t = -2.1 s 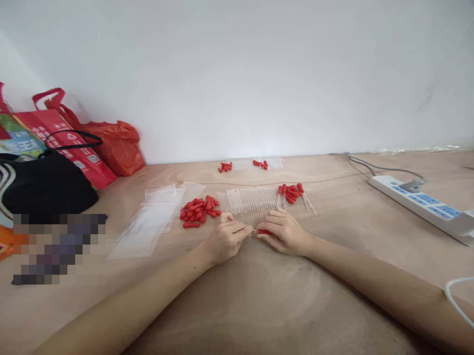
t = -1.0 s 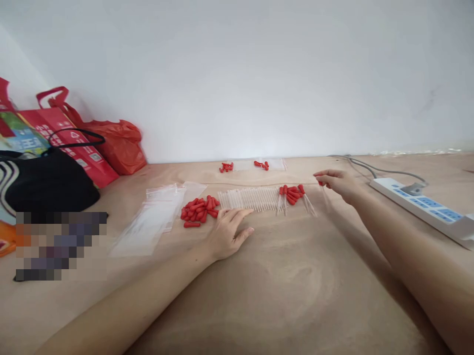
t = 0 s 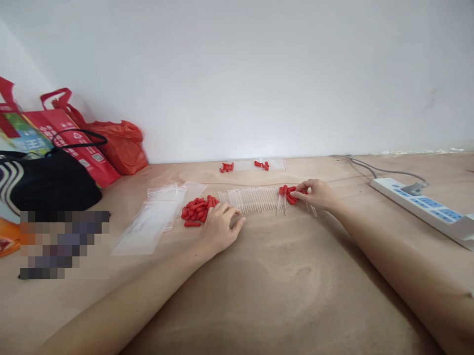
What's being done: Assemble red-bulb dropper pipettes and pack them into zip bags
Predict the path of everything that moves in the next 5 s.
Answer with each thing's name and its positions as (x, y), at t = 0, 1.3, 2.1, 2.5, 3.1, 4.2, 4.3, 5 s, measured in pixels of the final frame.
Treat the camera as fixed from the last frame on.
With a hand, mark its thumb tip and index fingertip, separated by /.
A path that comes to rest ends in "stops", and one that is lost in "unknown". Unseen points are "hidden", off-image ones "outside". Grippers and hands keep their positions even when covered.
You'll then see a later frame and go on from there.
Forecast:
red rubber bulb: (295, 194) (279, 207) (261, 222) (262, 225) (264, 227) (264, 226) (265, 225) (267, 217)
clear glass pipette tube: hidden (231, 188) (248, 223) (249, 224) (252, 225) (252, 227) (253, 226) (253, 222)
left hand: (242, 218)/(239, 216) (233, 191)/(229, 197) (243, 223)/(245, 224) (243, 224)/(250, 223) (244, 224)/(256, 224) (249, 225)/(257, 225) (250, 225)/(255, 224) (251, 227)/(254, 223)
right hand: (293, 194)/(297, 194) (277, 210)/(281, 212) (263, 226)/(254, 222) (260, 228)/(253, 225) (260, 228)/(258, 228) (257, 231)/(255, 228) (259, 230)/(256, 227) (261, 222)/(261, 219)

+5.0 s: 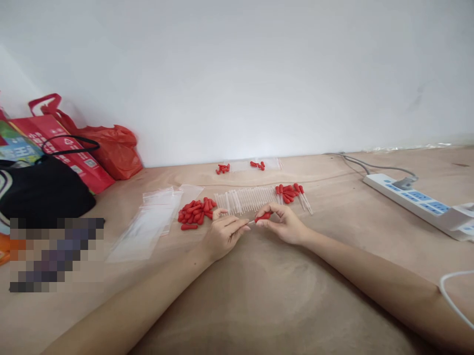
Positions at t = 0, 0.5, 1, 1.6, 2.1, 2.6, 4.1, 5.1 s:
red rubber bulb: (264, 217) (307, 183) (302, 186) hidden hidden (363, 210) stops
clear glass pipette tube: (250, 223) (312, 201) (308, 203) hidden hidden (355, 224) stops
red rubber bulb: hidden hidden hidden (297, 187) (324, 176) (335, 178) (258, 222) (260, 231)
clear glass pipette tube: hidden hidden hidden hidden hidden (236, 196) (244, 222) (248, 230)
left hand: (248, 228)/(250, 224) (248, 227)/(250, 220) (248, 227)/(248, 224) (233, 204)/(229, 204) (239, 197)/(232, 198) (237, 197)/(232, 200) (234, 225)/(242, 225) (236, 231)/(250, 230)
right hand: (258, 223)/(257, 220) (303, 180)/(304, 181) (304, 181)/(305, 183) (291, 186)/(292, 187) (329, 179)/(331, 183) (342, 180)/(339, 182) (258, 226)/(249, 223) (259, 235)/(253, 233)

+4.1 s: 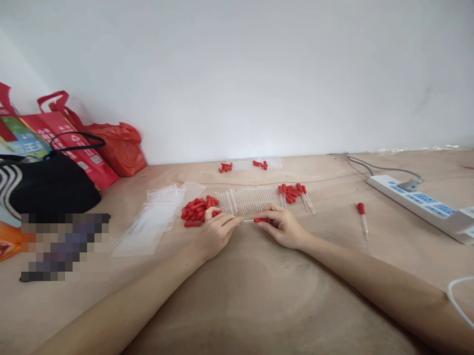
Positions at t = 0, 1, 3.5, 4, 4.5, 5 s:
red rubber bulb: (361, 208) (361, 208) hidden (322, 198) (311, 187) (315, 188)
clear glass pipette tube: (365, 227) (365, 227) (369, 232) (330, 221) (317, 203) (318, 203)
red rubber bulb: (261, 220) (262, 229) (341, 204) (319, 193) (308, 189) (309, 189)
clear glass pipette tube: (247, 220) (251, 228) (333, 216) (322, 209) (312, 203) (313, 203)
left hand: (236, 222)/(244, 223) (238, 229)/(252, 227) (244, 226)/(247, 224) stops
right hand: (260, 224)/(252, 221) (261, 233)/(255, 231) (345, 205)/(348, 202) (321, 205)/(317, 197) (309, 191)/(311, 180) (300, 191)/(301, 191)

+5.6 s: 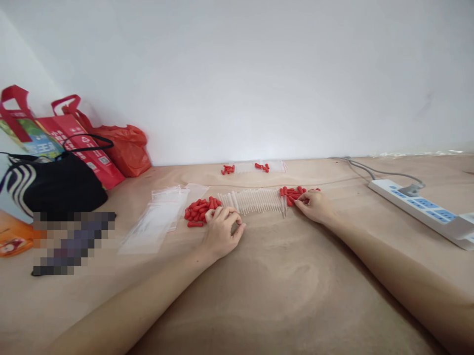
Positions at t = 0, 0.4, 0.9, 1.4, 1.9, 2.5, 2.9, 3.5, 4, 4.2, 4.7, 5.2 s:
red rubber bulb: (295, 200) (278, 210) (269, 223) (270, 214) (264, 219) (264, 222) (263, 225) (264, 228) (267, 211) (287, 179) (291, 190) hidden
clear glass pipette tube: hidden hidden (238, 197) (250, 205) (250, 218) (251, 221) (252, 225) (254, 226) (254, 218) (278, 199) (294, 206) hidden
left hand: (242, 225)/(239, 226) (233, 206)/(231, 206) (238, 197)/(232, 199) (245, 206)/(244, 209) (241, 219)/(247, 220) (240, 222)/(252, 222) (241, 226)/(254, 226) (246, 228)/(259, 228) (249, 224)/(253, 214) (249, 223)/(251, 212) (250, 224)/(252, 219) (240, 219)/(241, 218)
right hand: (297, 199)/(299, 204) (285, 212)/(284, 214) (265, 227)/(268, 223) (269, 219)/(265, 216) (264, 223)/(256, 221) (262, 225)/(254, 221) (263, 228)/(255, 226) (258, 231)/(257, 229) (262, 214)/(262, 207) (282, 185)/(279, 174) (290, 189)/(293, 185) (293, 204)/(293, 204)

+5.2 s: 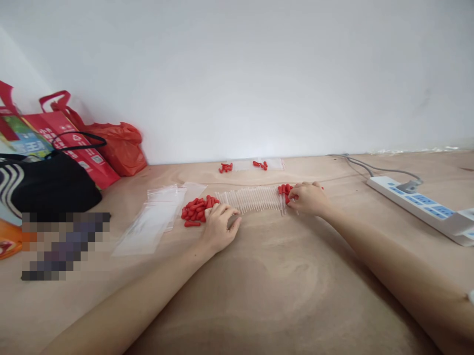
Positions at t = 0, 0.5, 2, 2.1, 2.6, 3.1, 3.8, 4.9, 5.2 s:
red rubber bulb: (290, 198) (294, 196) (258, 225) (258, 226) (261, 224) (260, 228) (260, 231) (267, 227) (266, 225)
clear glass pipette tube: hidden (225, 201) (248, 223) (248, 222) (249, 224) (250, 227) (250, 231) (251, 227) (251, 226)
left hand: (238, 218)/(239, 217) (229, 199)/(223, 200) (237, 222)/(243, 224) (238, 223)/(244, 224) (238, 224)/(246, 225) (240, 227)/(250, 226) (246, 229)/(254, 230) (246, 227)/(247, 231) (246, 227)/(248, 230)
right hand: (291, 202)/(291, 202) (291, 200)/(290, 201) (256, 230)/(254, 225) (256, 228)/(254, 227) (260, 227)/(255, 226) (259, 230)/(253, 229) (256, 232)/(255, 231) (259, 231)/(258, 229) (258, 230)/(259, 227)

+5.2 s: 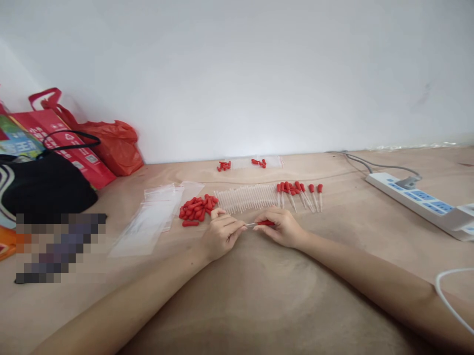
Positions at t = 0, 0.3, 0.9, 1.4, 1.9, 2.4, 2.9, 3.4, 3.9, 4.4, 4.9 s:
red rubber bulb: (264, 224) (265, 210) (286, 181) (278, 183) stops
clear glass pipette tube: (249, 225) (249, 219) (289, 198) (285, 198) stops
red rubber bulb: hidden hidden hidden (298, 185) (303, 182) (257, 217) (257, 216) (260, 211) (261, 212) (261, 218) (260, 222)
clear glass pipette tube: hidden hidden hidden hidden hidden hidden (237, 196) (241, 192) (246, 213) (249, 218) (250, 219)
left hand: (245, 226)/(247, 229) (245, 224)/(247, 226) (247, 225)/(248, 223) (247, 224)/(248, 223) (241, 220)/(242, 218) (232, 196)/(228, 199) (237, 194)/(231, 195) (238, 194)/(237, 198) (238, 214)/(243, 215) (237, 219)/(247, 219) (237, 220)/(249, 221)
right hand: (257, 228)/(258, 226) (257, 217)/(259, 213) (285, 186)/(287, 183) (298, 193)/(297, 191) (301, 185)/(299, 186) (264, 221)/(262, 218) (258, 219)/(257, 214) (262, 214)/(258, 213) (265, 217)/(258, 215) (261, 221)/(253, 218) (260, 225)/(253, 223)

